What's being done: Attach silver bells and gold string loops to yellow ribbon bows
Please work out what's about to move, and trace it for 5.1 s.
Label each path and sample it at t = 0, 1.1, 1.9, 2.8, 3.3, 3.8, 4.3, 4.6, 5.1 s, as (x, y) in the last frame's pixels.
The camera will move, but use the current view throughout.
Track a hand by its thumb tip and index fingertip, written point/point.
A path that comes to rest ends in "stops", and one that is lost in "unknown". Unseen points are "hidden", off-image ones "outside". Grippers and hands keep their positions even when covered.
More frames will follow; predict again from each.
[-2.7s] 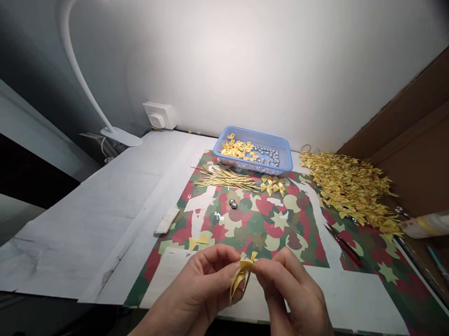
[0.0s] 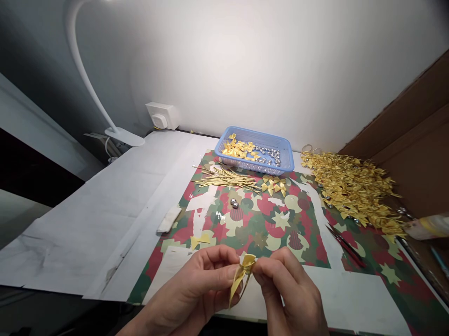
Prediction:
yellow ribbon bow with bell and gold loop: (243, 271) (245, 273) (240, 252) (238, 242) (213, 214) (250, 259) (252, 262) stops
needle and thread: hidden hidden hidden hidden hidden (280, 254) (260, 279) (248, 293) (251, 293)
left hand: (249, 267)/(240, 266) (249, 266)/(239, 269) (239, 247)/(237, 253) (228, 244)/(233, 251) (211, 219)/(212, 226) (250, 253)/(238, 255) (254, 275)/(256, 244) (246, 265)/(254, 259) (248, 261)/(248, 275)
right hand: (263, 270)/(253, 279) (262, 270)/(252, 279) (251, 256)/(237, 252) (251, 272)/(233, 275) unknown

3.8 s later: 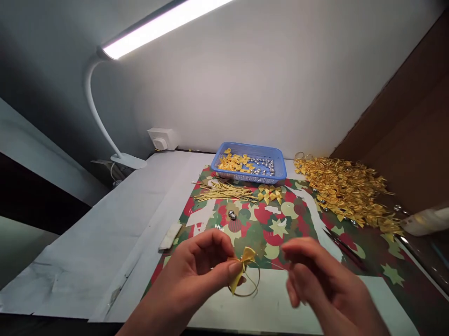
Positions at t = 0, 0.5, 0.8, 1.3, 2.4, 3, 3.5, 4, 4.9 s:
yellow ribbon bow with bell and gold loop: (243, 265) (247, 268) (249, 270) (250, 270) (252, 260) (253, 269) (250, 268) stops
needle and thread: (270, 259) (254, 284) (245, 300) (248, 299) (252, 293) (255, 289) (256, 282) (253, 274) (252, 271)
left hand: (243, 260)/(233, 263) (248, 281)/(249, 252) (242, 273)/(249, 266) (244, 268)/(245, 282) (242, 266)/(252, 277) (253, 264)/(251, 269) (250, 265)/(250, 266) (249, 264)/(250, 262) (249, 263)/(252, 262)
right hand: (288, 262)/(274, 257) (255, 261)/(257, 282) (254, 261)/(255, 282) (255, 262)/(255, 282) (259, 259)/(254, 272) (274, 258)/(264, 258) (262, 286)/(252, 291) (265, 284)/(253, 277) (264, 281)/(251, 280)

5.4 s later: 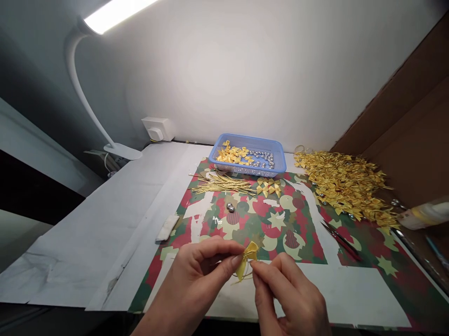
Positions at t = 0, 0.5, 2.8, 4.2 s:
needle and thread: (250, 262) (250, 262) (273, 271) (254, 267)
left hand: (247, 255)/(249, 253) (247, 257)/(244, 253) (246, 258)/(246, 262) (240, 248)/(242, 257)
right hand: (262, 273)/(249, 269) (262, 269)/(249, 267) (302, 268)/(294, 257) (253, 268)/(253, 291)

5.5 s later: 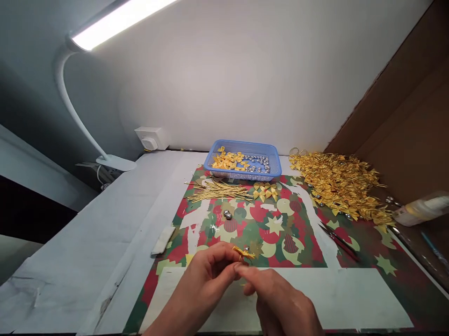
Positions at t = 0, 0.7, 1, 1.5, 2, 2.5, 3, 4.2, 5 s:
yellow ribbon bow with bell and gold loop: (243, 254) (241, 262) (239, 264) (244, 264) (238, 265) (242, 260) (240, 266) (228, 257) (225, 280)
needle and thread: (239, 267) (252, 283) (251, 281) (249, 279) (246, 276) (248, 276) (254, 257) (263, 258) hidden
left hand: (248, 263)/(246, 274) (243, 268)/(243, 277) (243, 263)/(236, 277) (249, 273)/(245, 284) (239, 254)/(232, 269) (244, 264)/(246, 274) (238, 270)/(238, 278) (208, 255)/(206, 259) (216, 267)/(213, 274)
right hand: (259, 292)/(238, 274) (260, 265)/(246, 268) (261, 266)/(247, 275) (254, 267)/(243, 263) (257, 265)/(243, 270) (253, 262)/(241, 264) (273, 241)/(267, 250) (286, 244)/(279, 243) (225, 282)/(216, 298)

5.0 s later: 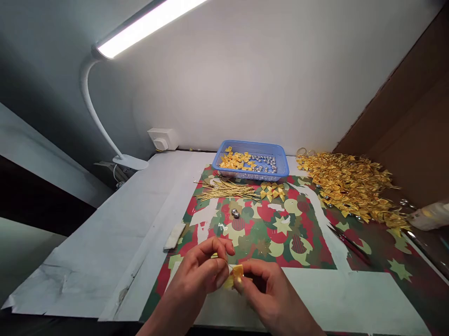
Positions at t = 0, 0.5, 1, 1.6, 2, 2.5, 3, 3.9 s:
yellow ribbon bow with bell and gold loop: (234, 274) (251, 259) (254, 258) (247, 260) (242, 261) (240, 284) (244, 284) (250, 279)
needle and thread: hidden hidden hidden (248, 287) (244, 284) (292, 260) (288, 254) hidden
left hand: (226, 261)/(223, 268) (242, 284)/(251, 278) (245, 262)/(242, 262) (238, 251)/(242, 264) (243, 254)/(242, 254) (242, 267)/(243, 272) (237, 283)/(241, 290) (233, 291)/(249, 293)
right hand: (234, 276)/(226, 291) (252, 257)/(252, 274) (249, 261)/(245, 271) (252, 258)/(242, 264) (251, 265)/(242, 255) (332, 237)/(325, 229) (315, 250)/(306, 243) (335, 256)/(330, 239)

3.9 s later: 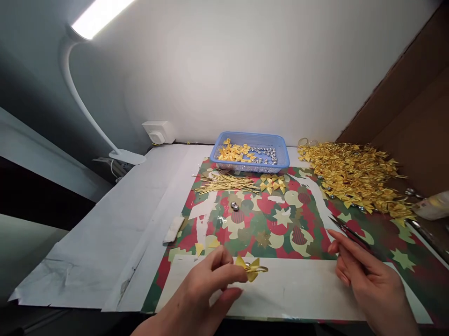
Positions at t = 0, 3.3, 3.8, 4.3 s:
yellow ribbon bow with bell and gold loop: (250, 269) (240, 262) (237, 254) (241, 257)
needle and thread: hidden (266, 276) (250, 288) (232, 302)
left hand: (231, 283)/(247, 285) (230, 266)/(246, 266) unknown

